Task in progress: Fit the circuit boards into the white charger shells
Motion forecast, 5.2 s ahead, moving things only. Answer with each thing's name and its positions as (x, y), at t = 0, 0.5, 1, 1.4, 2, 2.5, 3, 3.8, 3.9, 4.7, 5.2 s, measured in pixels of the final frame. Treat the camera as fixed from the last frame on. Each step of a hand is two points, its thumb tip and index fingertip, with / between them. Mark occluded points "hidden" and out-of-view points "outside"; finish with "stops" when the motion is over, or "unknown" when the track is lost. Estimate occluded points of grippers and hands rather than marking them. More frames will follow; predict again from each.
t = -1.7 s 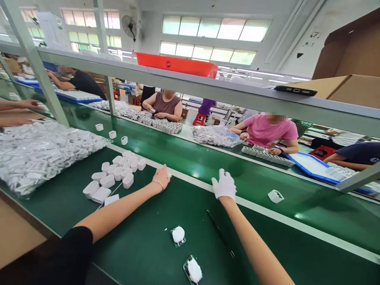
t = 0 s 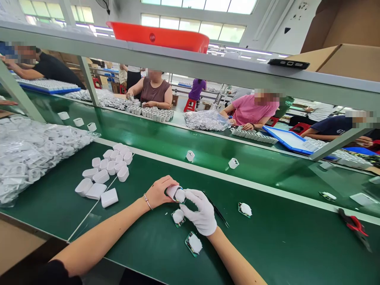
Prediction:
white charger shell: (173, 192) (179, 194) (178, 194) (180, 195) (180, 194) (181, 196) (180, 195) (219, 164) stops
white charger shell: hidden hidden hidden hidden hidden hidden hidden (164, 178) (170, 182) (174, 190) (176, 192)
black tweezers: (217, 211) (217, 211) (211, 199) (203, 192) (202, 194) (205, 197) hidden hidden hidden hidden (198, 207)
circuit board with white pad: (178, 216) (178, 216) (178, 216) (178, 216) (178, 216) (178, 216) (178, 216) (178, 216) (178, 216) (190, 213) (193, 204)
left hand: (178, 198)/(178, 185) (181, 202)/(181, 186) (178, 202)/(183, 189) (177, 199)/(183, 192) (177, 198)/(183, 191) (177, 199)/(184, 193) (176, 197)/(183, 182) (161, 182)/(163, 181) (169, 187)/(170, 181) (175, 199)/(177, 183) (178, 201)/(181, 184)
right hand: (185, 202)/(184, 193) (183, 199)/(187, 180) (207, 200)/(213, 200) (198, 185)/(200, 191) (192, 189)/(195, 191) (199, 187)/(200, 190) (179, 199)/(177, 189) (186, 204)/(188, 194) (178, 222)/(182, 212) (193, 220)/(191, 200) (194, 209)/(194, 196)

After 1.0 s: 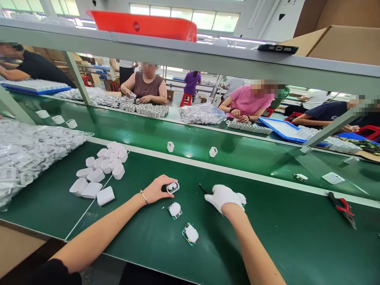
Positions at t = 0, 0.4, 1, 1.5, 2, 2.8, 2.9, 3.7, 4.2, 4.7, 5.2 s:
white charger shell: (172, 188) (174, 189) (174, 188) (175, 190) (174, 189) (213, 156) stops
white charger shell: hidden hidden hidden hidden hidden (160, 174) (165, 177) (169, 185) (172, 187) (175, 195) (173, 202)
black tweezers: (205, 191) (195, 183) (193, 185) (199, 190) hidden hidden hidden hidden (193, 198) (197, 207) (203, 223)
circuit board with white pad: (175, 210) (175, 210) (175, 210) (175, 210) (175, 210) (175, 210) (174, 209) (186, 205) (189, 197) (186, 201) (182, 205)
left hand: (174, 196)/(179, 183) (172, 194)/(179, 186) (173, 192)/(178, 185) (173, 193)/(179, 187) (172, 191)/(179, 176) (156, 178)/(159, 176) (164, 182)/(166, 176) (171, 193)/(172, 177) (174, 195)/(176, 179) (177, 195)/(182, 186) (176, 198)/(182, 190)
right hand: (202, 192)/(208, 191) (192, 178)/(195, 184) (186, 182)/(190, 184) (193, 180)/(195, 183) (175, 193)/(172, 183) (181, 197)/(183, 188) (174, 215)/(178, 205) (189, 212)/(186, 193) (190, 201)/(190, 189) (185, 206)/(189, 194) (182, 213)/(183, 202)

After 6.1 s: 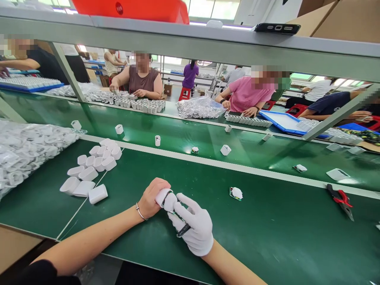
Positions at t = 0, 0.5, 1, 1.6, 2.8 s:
white charger shell: (163, 197) (167, 198) (171, 199) (179, 202) (195, 188)
black tweezers: (183, 230) (181, 225) (185, 214) (189, 202) (206, 186)
circuit board with white pad: (170, 203) (172, 200) (176, 201) hidden (193, 189)
left hand: (167, 192)/(170, 188) (171, 194)/(173, 188) (173, 193)/(177, 190) (176, 195)/(181, 191) (173, 163)/(172, 152)
right hand: (173, 210)/(169, 203) (173, 205)/(168, 197) (183, 194)/(180, 185) (182, 195)/(175, 187) (192, 183)/(193, 198)

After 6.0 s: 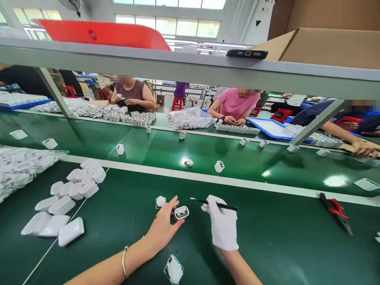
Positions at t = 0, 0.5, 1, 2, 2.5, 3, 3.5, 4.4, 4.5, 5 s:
white charger shell: (181, 212) (177, 217) (176, 217) (177, 217) (177, 217) (173, 220) (176, 219) (203, 195) stops
black tweezers: (216, 204) (204, 223) (203, 211) (195, 206) (203, 211) (207, 222) stops
circuit board with white pad: (189, 163) (189, 163) (189, 163) (189, 163) (189, 163) (168, 175) (152, 183) (151, 199) stops
black smartphone: (246, 54) (246, 54) (246, 54) (246, 54) (246, 54) (246, 54) (246, 54) (239, 48) (238, 47) (249, 53)
left hand: (180, 217)/(179, 196) (177, 221)/(182, 211) (176, 221)/(181, 219) (176, 222)/(179, 221) (177, 228)/(181, 215) (152, 156)/(145, 147) (155, 184)/(153, 172) (146, 198)/(151, 196) (147, 199)/(151, 196) (149, 205)/(155, 202)
right hand: (210, 194)/(207, 195) (194, 218)/(191, 212) (193, 207)/(192, 206) (190, 200)/(190, 204) (198, 200)/(196, 202) (180, 226)/(171, 229) (178, 223)/(172, 204) (222, 25)/(237, 40) (233, 15)/(242, 37) (224, 84)/(273, 50)

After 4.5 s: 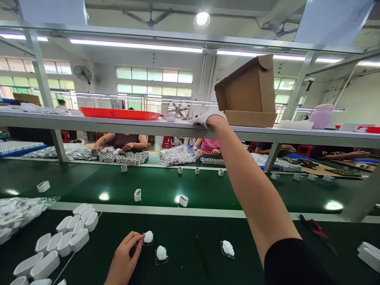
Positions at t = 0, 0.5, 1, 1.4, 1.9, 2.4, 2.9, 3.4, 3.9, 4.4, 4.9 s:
white charger shell: (183, 200) (183, 200) (183, 200) (183, 200) (183, 200) (183, 200) (130, 198) (126, 193) stops
white charger shell: hidden hidden hidden hidden hidden hidden hidden hidden hidden (131, 223) (180, 275)
circuit board with white pad: (228, 249) (228, 249) (228, 249) (228, 249) (228, 249) (228, 249) (228, 249) (228, 249) (225, 251) (216, 247) (210, 246)
black smartphone: (197, 121) (203, 124) (205, 125) (204, 126) (205, 125) stops
left hand: (144, 238)/(147, 237) (146, 245)/(151, 243) (145, 245)/(149, 240) (145, 245)/(149, 240) (145, 245)/(149, 241) (141, 239)/(146, 232) (142, 248)/(145, 227) (143, 248)/(148, 226) (115, 225)/(112, 215) (131, 222)/(129, 228) outside/(181, 252)
right hand: (191, 111)/(197, 117) (193, 139)/(213, 124) (192, 140)/(216, 130) (191, 140)/(211, 126) (192, 141)/(215, 128) (193, 118)/(214, 112) (133, 206)/(137, 187) (202, 193)/(204, 190) (221, 253)/(217, 242) (221, 253)/(215, 232) (213, 252)/(209, 242)

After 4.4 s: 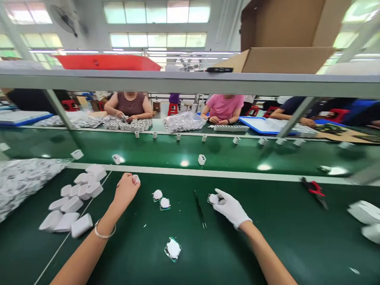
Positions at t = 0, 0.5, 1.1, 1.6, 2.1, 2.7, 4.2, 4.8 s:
white charger shell: (136, 180) (179, 216) (173, 222) (173, 221) (179, 226) (175, 222) stops
circuit board with white pad: (213, 199) (207, 197) (179, 214) (179, 216) (181, 221) (177, 218) (182, 215) (182, 217)
left hand: (136, 179)/(135, 184) (182, 226)/(180, 202) (172, 226)/(179, 208) (172, 223)/(179, 203) (182, 226)/(184, 209) (177, 220)/(180, 211) (171, 215)/(179, 205) (174, 217)/(181, 205)
right hand: (217, 204)/(214, 189) (210, 203)/(207, 196) (190, 220)/(181, 209) (187, 222)/(177, 210) (176, 217)/(175, 211) (179, 225)/(175, 214) (192, 220)/(185, 214) (190, 219)/(182, 214)

